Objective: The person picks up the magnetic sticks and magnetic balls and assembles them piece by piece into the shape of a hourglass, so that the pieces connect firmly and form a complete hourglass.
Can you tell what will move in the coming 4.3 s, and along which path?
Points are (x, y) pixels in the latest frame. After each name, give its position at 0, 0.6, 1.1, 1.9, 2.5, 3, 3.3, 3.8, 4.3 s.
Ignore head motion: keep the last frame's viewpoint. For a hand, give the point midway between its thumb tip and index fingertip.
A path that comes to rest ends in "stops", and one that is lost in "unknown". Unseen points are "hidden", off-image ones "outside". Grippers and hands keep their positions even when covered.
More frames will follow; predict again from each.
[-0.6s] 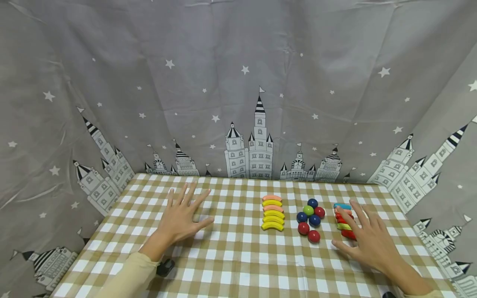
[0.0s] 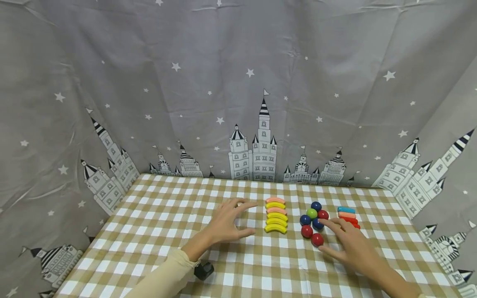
yellow curved magnetic stick: (276, 228) (276, 228) (276, 228) (276, 224) (279, 230) (276, 231) (271, 232) (258, 236) (249, 240)
red magnetic ball: (317, 239) (317, 239) (318, 238) (321, 239) (324, 242) (324, 243) (320, 244) (304, 247) (277, 240)
left hand: (247, 216) (267, 226) (267, 227) (266, 225) (272, 229) (269, 231) (266, 231) (254, 235) (246, 239)
right hand: (309, 233) (305, 235) (304, 237) (308, 239) (311, 241) (312, 241) (307, 243) (293, 245) (267, 238)

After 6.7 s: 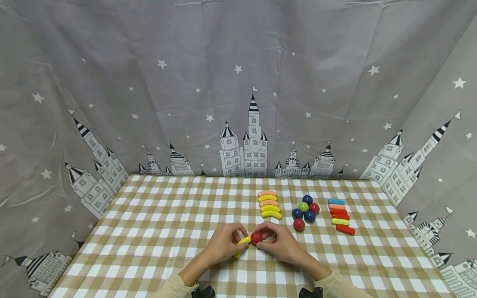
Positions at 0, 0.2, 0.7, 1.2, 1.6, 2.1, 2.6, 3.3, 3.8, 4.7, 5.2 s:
yellow curved magnetic stick: (243, 242) (243, 241) (243, 242) (243, 242) (243, 242) (244, 242) (244, 241) (234, 246) (234, 247) (233, 252) (234, 254)
red magnetic ball: (256, 238) (256, 238) (256, 239) (256, 238) (256, 238) (255, 237) (253, 237) (246, 236) stops
yellow curved magnetic stick: (271, 214) (271, 214) (271, 214) (271, 214) (271, 214) (271, 214) (271, 214) (268, 216) (269, 217) (272, 225) (271, 237)
left hand: (238, 240) (239, 240) (239, 240) (239, 240) (239, 240) (248, 236) (248, 237) (241, 236) stops
right hand: (247, 236) (247, 236) (255, 236) (267, 234) (267, 229) (261, 214) (258, 213) (256, 217) (256, 216) (261, 224) (260, 236)

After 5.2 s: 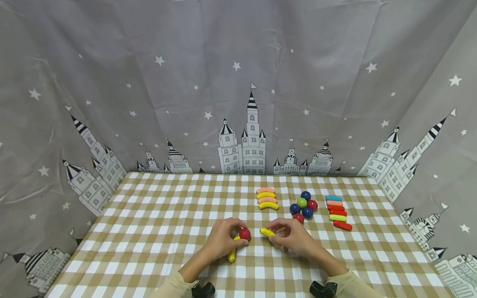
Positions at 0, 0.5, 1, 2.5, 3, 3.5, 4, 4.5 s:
yellow curved magnetic stick: (233, 251) (233, 251) (235, 253) (241, 257) stops
red magnetic ball: (298, 219) (298, 219) (298, 219) (298, 219) (298, 219) (298, 219) (299, 221) (299, 228)
right hand: (258, 232) (255, 233) (251, 233) (263, 225) (285, 216) (288, 219) (286, 221) (287, 227)

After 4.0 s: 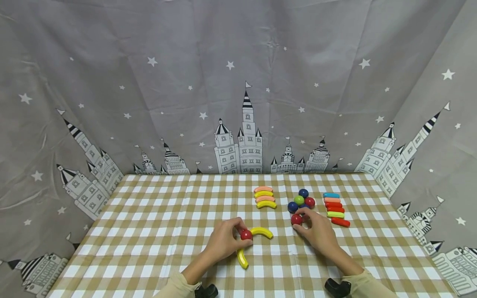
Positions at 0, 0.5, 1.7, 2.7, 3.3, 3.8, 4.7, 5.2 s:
yellow curved magnetic stick: (241, 257) (242, 258) (242, 258) (247, 264) (251, 263) (251, 263) (255, 269) (253, 272)
red magnetic ball: (246, 235) (246, 236) hidden (243, 244) (245, 245) (245, 245) (246, 252) (241, 256)
yellow curved magnetic stick: (262, 230) (262, 230) (263, 232) (254, 229) (254, 227) (254, 227) (251, 232) (246, 233)
red magnetic ball: (297, 219) (297, 226) (300, 229) (299, 228) (288, 229) (273, 228) (265, 229) (259, 230)
left hand: (241, 236) (241, 237) (260, 232) (249, 229) (249, 226) (248, 226) (248, 230) (242, 232)
right hand: (284, 220) (286, 225) (289, 228) (289, 228) (278, 229) (263, 228) (255, 228) (249, 228)

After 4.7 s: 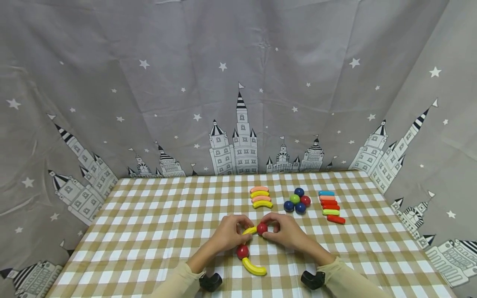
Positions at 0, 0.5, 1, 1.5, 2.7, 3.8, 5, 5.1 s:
red magnetic ball: (243, 252) (238, 256) (236, 258) (236, 259) (233, 262) stops
yellow curved magnetic stick: (248, 232) (243, 234) (237, 237) (237, 236) (233, 242) stops
red magnetic ball: (262, 228) (256, 229) (250, 230) (249, 230) (246, 232) stops
yellow curved magnetic stick: (262, 204) (262, 204) (262, 204) (262, 204) (261, 207) (272, 227) stops
left hand: (244, 231) (239, 233) (234, 234) (239, 229) stops
right hand: (251, 228) (245, 228) (254, 217) (255, 212) (254, 209) (265, 227) (261, 225) (262, 225)

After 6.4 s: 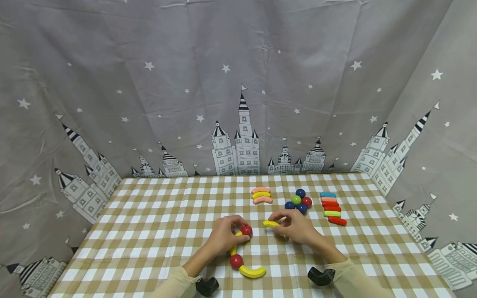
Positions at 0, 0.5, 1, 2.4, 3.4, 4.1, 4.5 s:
yellow curved magnetic stick: (253, 273) (259, 268) (260, 268) (264, 268) (263, 267) (263, 270) (265, 272)
red magnetic ball: (236, 262) (241, 260) (242, 260) (246, 263) (245, 263) (246, 267) (247, 272)
yellow curved magnetic stick: (235, 243) (235, 243) (236, 243) (238, 247) (237, 248) (234, 252) (234, 256)
yellow curved magnetic stick: (272, 223) (264, 225) (260, 225) (261, 226) (260, 227) (257, 229) (255, 231)
right hand: (262, 224) (253, 224) (249, 225) (263, 222) (288, 212) stops

